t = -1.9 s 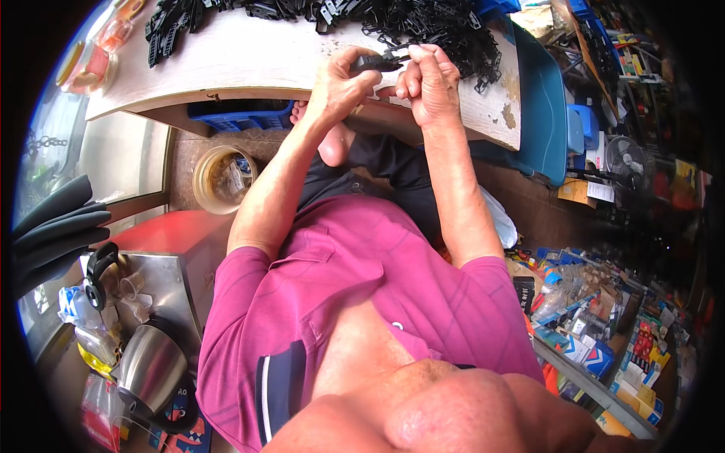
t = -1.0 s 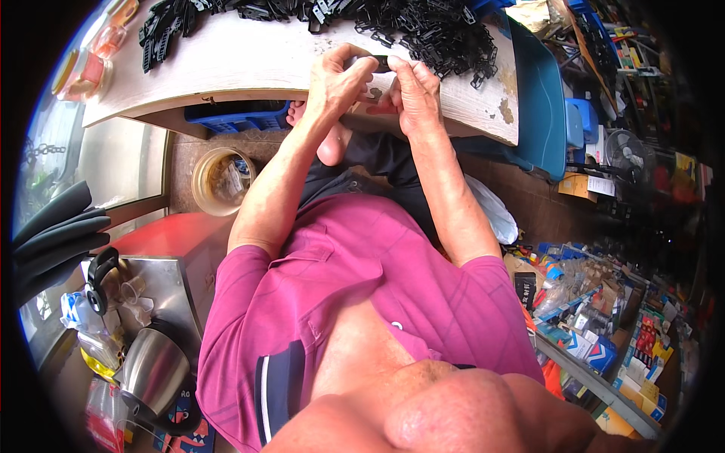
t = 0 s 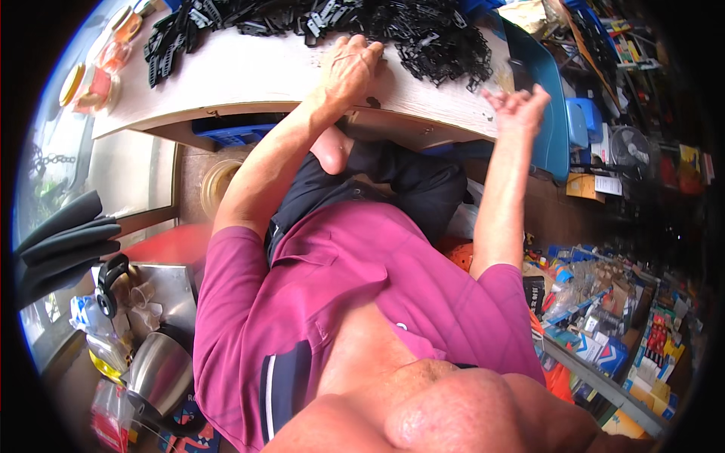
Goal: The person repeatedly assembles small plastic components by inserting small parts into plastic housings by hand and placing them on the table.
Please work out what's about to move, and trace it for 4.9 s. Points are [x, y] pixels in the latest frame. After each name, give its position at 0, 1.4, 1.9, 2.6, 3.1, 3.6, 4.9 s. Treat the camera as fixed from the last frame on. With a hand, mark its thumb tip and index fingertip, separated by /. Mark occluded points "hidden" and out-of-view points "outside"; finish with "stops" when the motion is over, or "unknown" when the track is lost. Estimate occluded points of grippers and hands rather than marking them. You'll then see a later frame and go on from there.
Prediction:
black plastic housing: hidden hidden hidden [279, 48] [289, 43] [290, 49] [333, 66]
left hand: [379, 64]/[374, 56] [385, 61]/[386, 73] [257, 38]/[256, 15] [270, 58]/[279, 36] [279, 53]/[287, 31] [283, 59]/[287, 39] [342, 69]/[335, 60]
right hand: [533, 86]/[518, 97] [395, 65]/[396, 73] [393, 70]/[392, 76] [394, 72]/[393, 77] [393, 72]/[393, 78] [395, 71]/[394, 78] [402, 63]/[399, 70]

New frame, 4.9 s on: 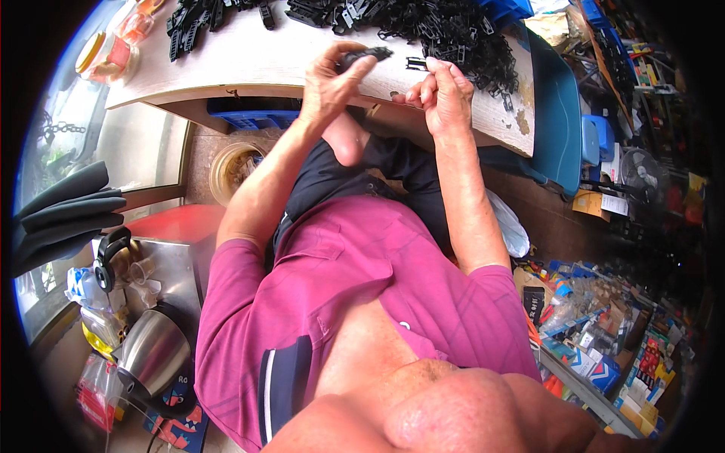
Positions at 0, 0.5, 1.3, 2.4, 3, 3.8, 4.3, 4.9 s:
black plastic housing: [362, 57] [388, 69] [387, 72] [318, 52] [309, 51] [322, 48] [360, 65] [372, 72]
small black plastic clip: hidden hidden hidden hidden [342, 29] [386, 47] [383, 65] [386, 72]
left hand: [372, 61]/[366, 52] [389, 79]/[390, 64] [389, 67]/[391, 64] [321, 53]/[319, 45] [313, 57]/[309, 46] [331, 53]/[325, 44] [363, 75]/[359, 59] [365, 83]/[367, 62]
right hand: [432, 62]/[428, 68] [413, 64]/[412, 68] [404, 65]/[409, 72] [372, 47]/[375, 48] [336, 41]/[342, 36] [399, 39]/[398, 52] [394, 50]/[392, 66] [393, 59]/[394, 73]

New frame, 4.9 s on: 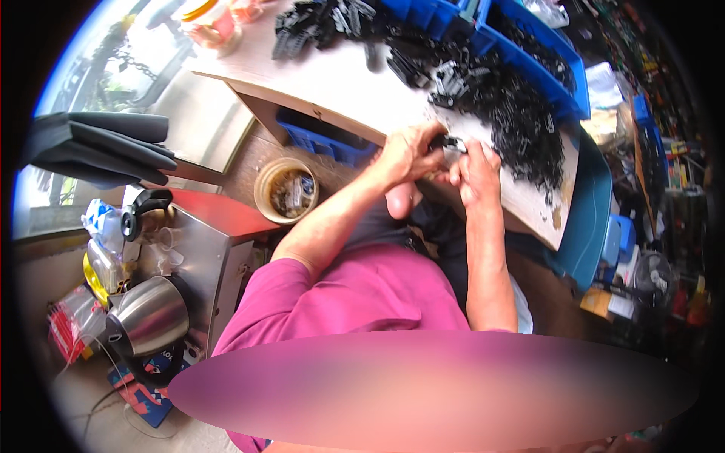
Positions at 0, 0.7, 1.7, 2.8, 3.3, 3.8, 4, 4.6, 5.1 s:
black plastic housing: [446, 143] [440, 137] [442, 143] [513, 188] hidden hidden hidden hidden hidden
small black plastic clip: hidden hidden hidden [552, 200] [546, 196] [543, 196] [505, 187] [468, 180] [467, 172]
left hand: [438, 150]/[445, 132] [440, 146]/[440, 129] [436, 152]/[439, 133] [490, 181]/[488, 173] [484, 168]/[482, 162] [494, 178]/[495, 172] [501, 182]/[505, 182] [463, 168]/[463, 168] [412, 85]/[411, 72]
right hand: [467, 136]/[465, 150] [465, 133]/[460, 142] [461, 137]/[455, 143] [534, 193]/[522, 199] [554, 194]/[553, 200] [541, 193]/[540, 194] [510, 185]/[508, 188] [475, 179]/[472, 180] [480, 170]/[476, 177]

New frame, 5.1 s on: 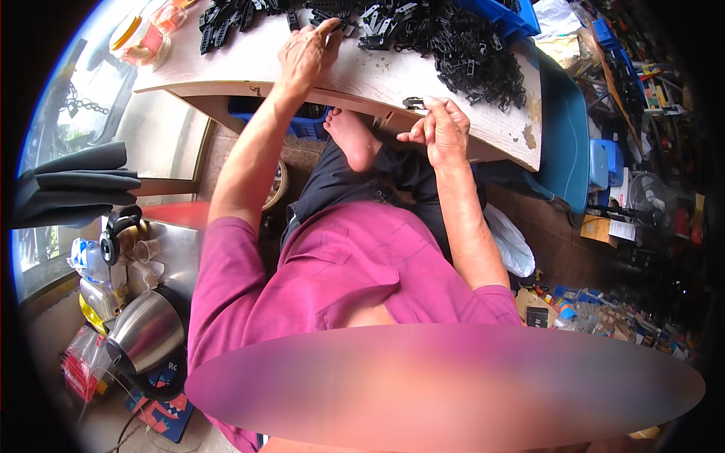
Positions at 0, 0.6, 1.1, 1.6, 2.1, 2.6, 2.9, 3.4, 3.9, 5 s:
small black plastic clip: [416, 103] [421, 97] [421, 89] [421, 99] hidden hidden hidden hidden hidden hidden
black plastic housing: [336, 27] [323, 37] [405, 90] [408, 100] [360, 77] [318, 53] [321, 51] [315, 55] [353, 86] [368, 105]
small black plastic clip: hidden hidden hidden hidden hidden hidden [353, 31] [362, 39] [375, 85] [379, 99]
left hand: [344, 37]/[340, 25] [321, 45]/[316, 36] [402, 97]/[399, 84] [409, 108]/[408, 89] [361, 72]/[362, 70] [325, 55]/[319, 48] [325, 57]/[320, 49] [325, 59]/[319, 50] [360, 95]/[354, 80] [374, 113]/[370, 97]
right hand: [430, 99]/[428, 108] [433, 93]/[431, 102] [427, 83]/[428, 92] [427, 94]/[429, 101] [409, 79]/[412, 82] [348, 42]/[357, 33] [344, 39]/[351, 37] [367, 38]/[367, 48] [386, 74]/[381, 87] [383, 86]/[387, 100]

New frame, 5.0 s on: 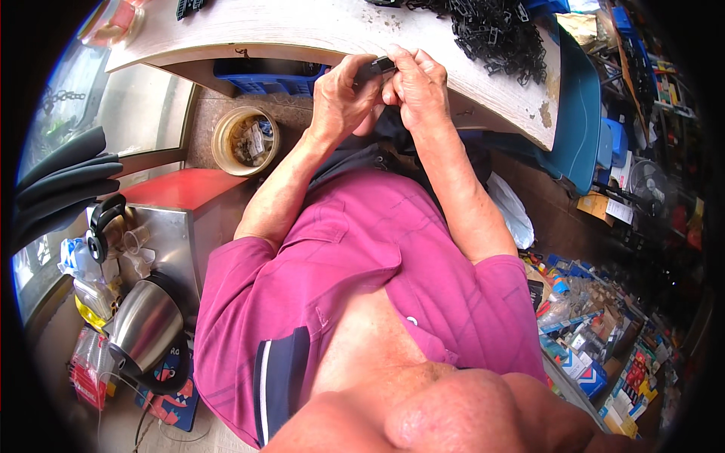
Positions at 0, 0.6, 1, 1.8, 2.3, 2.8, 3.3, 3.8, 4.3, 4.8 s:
black plastic housing: [373, 69] [375, 68] [376, 67] [369, 75] [384, 82] [416, 90] [559, 101] [555, 73] stops
left hand: [379, 76]/[375, 59] [378, 76]/[372, 60] [376, 77]/[373, 59] [384, 80]/[380, 67] [386, 78]/[386, 73] [417, 87]/[421, 87] [452, 50]/[462, 36] [475, 93]/[491, 77] [478, 82]/[484, 70] [476, 83]/[481, 67]
right hand: [391, 48]/[395, 64] [392, 50]/[395, 65] [394, 51]/[395, 68] [392, 57]/[391, 72] [405, 67]/[404, 85] [440, 79]/[433, 94] [577, 115]/[560, 126] [523, 86]/[520, 94] [506, 80]/[504, 86] [491, 82]/[495, 85]

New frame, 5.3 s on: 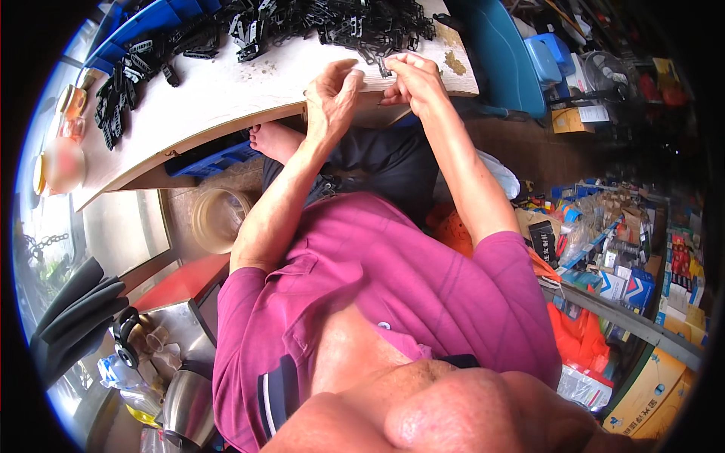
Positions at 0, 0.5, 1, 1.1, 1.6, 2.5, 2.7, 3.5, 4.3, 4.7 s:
small black plastic clip: [385, 69] [359, 79] [328, 87] [326, 91] [316, 89] [313, 73] [315, 73] hidden hidden hidden
black plastic housing: [171, 75] [171, 75] [171, 75] [171, 75] [170, 72] [301, 82] [302, 82] [288, 88] [221, 85] [225, 70]
left hand: [361, 72]/[358, 63] [345, 82]/[347, 77] [315, 89]/[318, 86] [315, 91]/[316, 89] [179, 69]/[165, 77] [304, 94]/[303, 78] [305, 94]/[302, 78] [282, 84]/[284, 81] [229, 86]/[221, 81] [231, 68]/[226, 63]
right hand: [383, 62]/[383, 64] [363, 77]/[359, 78] [339, 79]/[331, 86] [332, 83]/[328, 88] [329, 79]/[327, 81] [318, 67]/[322, 71] [320, 67]/[325, 72] [305, 70]/[314, 74] [259, 50]/[268, 51] [269, 60]/[274, 62]

